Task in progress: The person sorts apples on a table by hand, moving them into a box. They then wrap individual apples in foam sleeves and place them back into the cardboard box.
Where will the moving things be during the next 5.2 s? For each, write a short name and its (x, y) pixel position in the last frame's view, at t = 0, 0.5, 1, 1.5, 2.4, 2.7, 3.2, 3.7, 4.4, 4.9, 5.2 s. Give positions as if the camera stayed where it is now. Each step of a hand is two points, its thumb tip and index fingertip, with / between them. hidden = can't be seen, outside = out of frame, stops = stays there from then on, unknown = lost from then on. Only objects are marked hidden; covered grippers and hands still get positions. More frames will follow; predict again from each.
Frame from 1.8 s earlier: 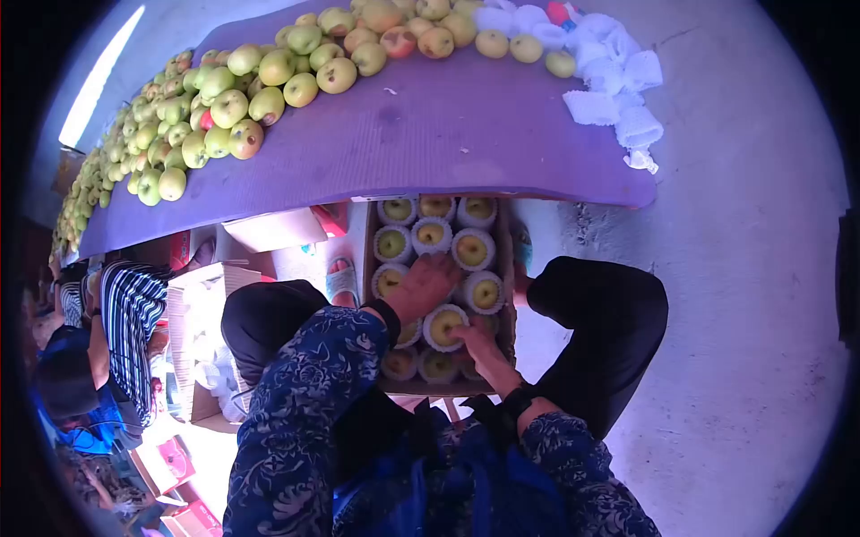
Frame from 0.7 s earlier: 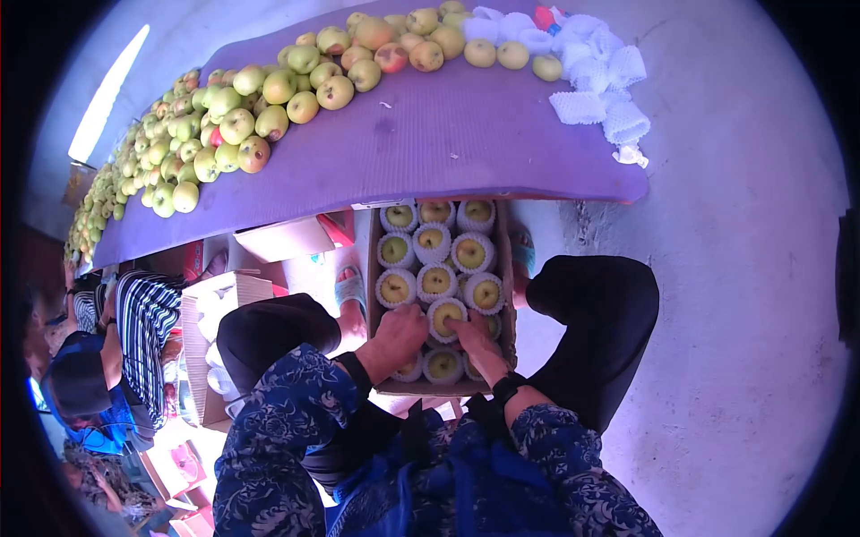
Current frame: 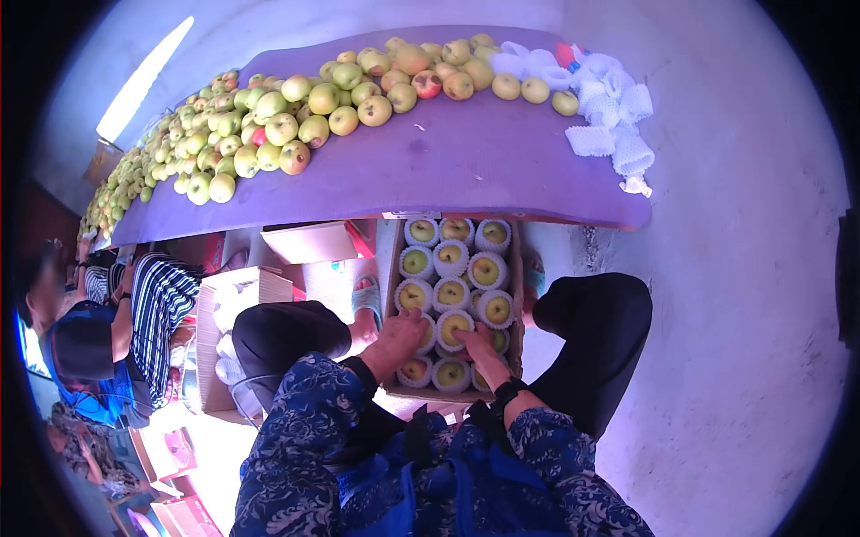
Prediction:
left hand: (414, 344)/(419, 329) (416, 348)/(420, 331) (417, 340)/(420, 329) (420, 343)/(422, 332) (430, 349)/(435, 339) (439, 348)/(448, 336) stops

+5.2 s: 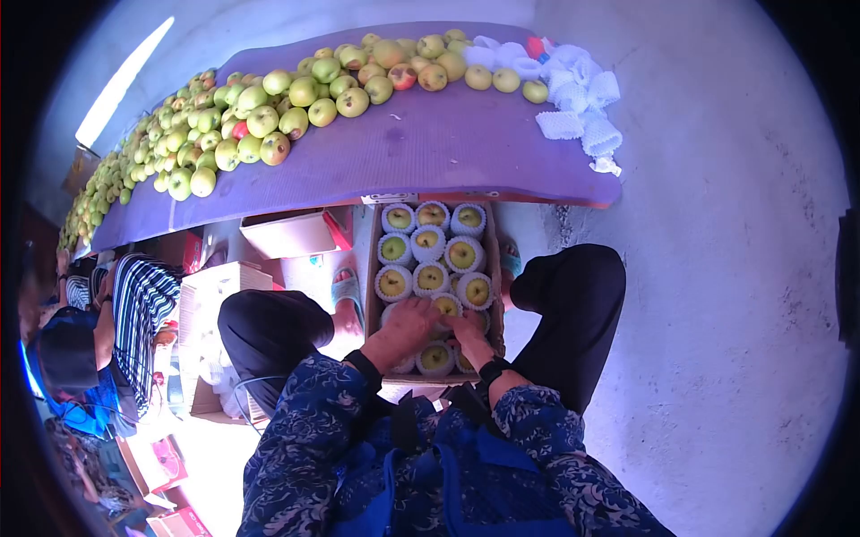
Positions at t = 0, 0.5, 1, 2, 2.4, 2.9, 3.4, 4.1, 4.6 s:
left hand: (423, 335)/(434, 313) (398, 338)/(398, 329) (398, 332)/(400, 314) (393, 327)/(396, 310) (393, 324)/(397, 311) (397, 333)/(398, 319) (399, 337)/(399, 320) (400, 331)/(400, 319) (402, 329)/(401, 319)

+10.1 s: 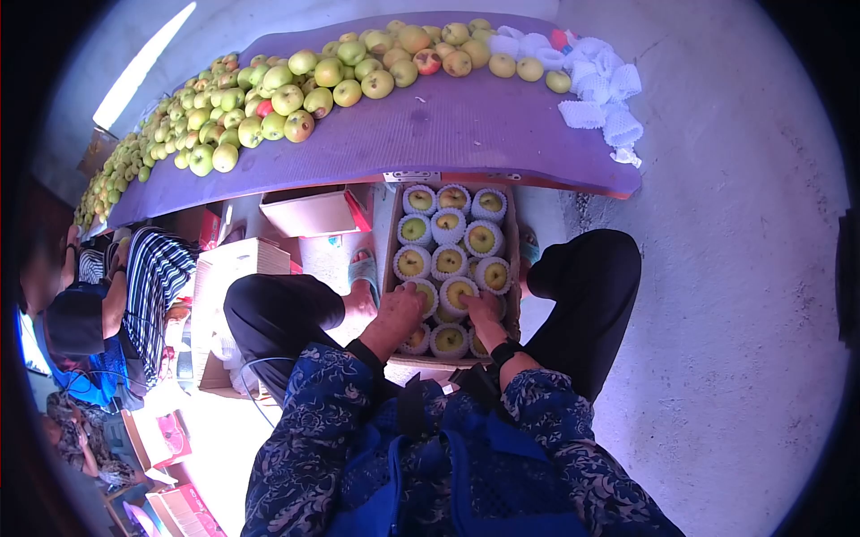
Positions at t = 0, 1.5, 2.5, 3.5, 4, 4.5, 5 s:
yellow-green apple in white foam sleeve: (422, 298) hidden (423, 307) (428, 314) (432, 310) (395, 273) (389, 276)

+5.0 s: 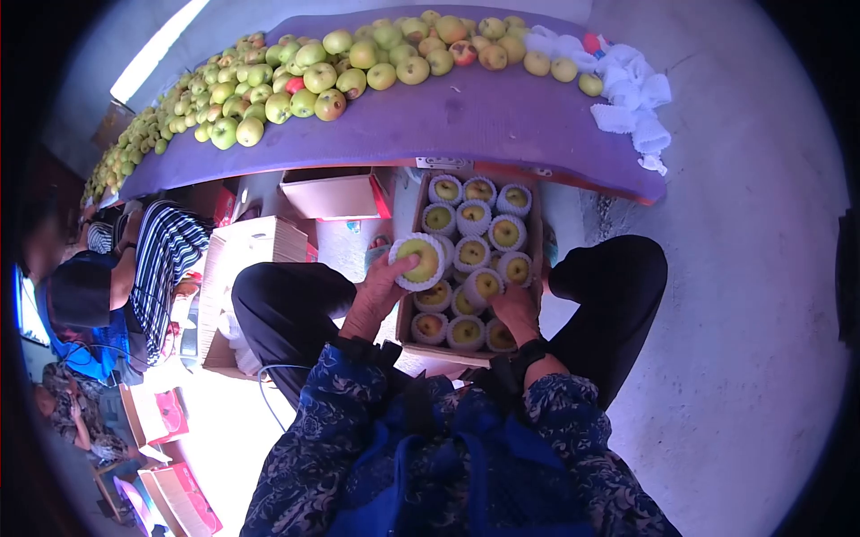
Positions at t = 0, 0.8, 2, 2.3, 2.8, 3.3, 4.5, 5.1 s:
yellow-green apple in white foam sleeve: (417, 262) (424, 280) (440, 275) (440, 276) (435, 274) (432, 292) stops
left hand: (414, 256)/(418, 245) (420, 278)/(424, 265) (434, 266)/(440, 256) (435, 268)/(440, 259) (430, 263)/(429, 259) (425, 277)/(416, 273) (411, 273)/(408, 267) (424, 268)/(423, 260)
right hand: (493, 297)/(506, 286) (448, 262)/(436, 265) (458, 264)/(451, 259) (453, 269)/(449, 259) (441, 269)/(441, 260) (437, 287)/(435, 284) (433, 288)/(442, 285) (446, 302)/(447, 300)

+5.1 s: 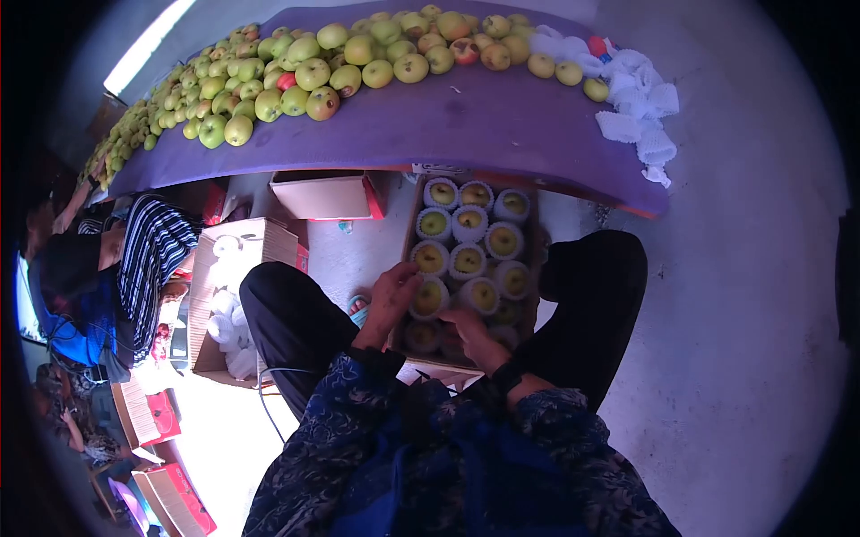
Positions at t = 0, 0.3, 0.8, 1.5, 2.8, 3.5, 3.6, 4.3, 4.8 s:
left hand: (418, 279)/(417, 269) (430, 278)/(429, 266) (434, 278)/(431, 266) (431, 281)/(429, 268) (439, 288)/(437, 276) stops
right hand: (440, 311)/(441, 309) (484, 306)/(483, 309) (483, 299)/(484, 303) (467, 300)/(475, 301) (472, 297)/(481, 289) (469, 294)/(480, 288) (468, 295)/(478, 290) stops

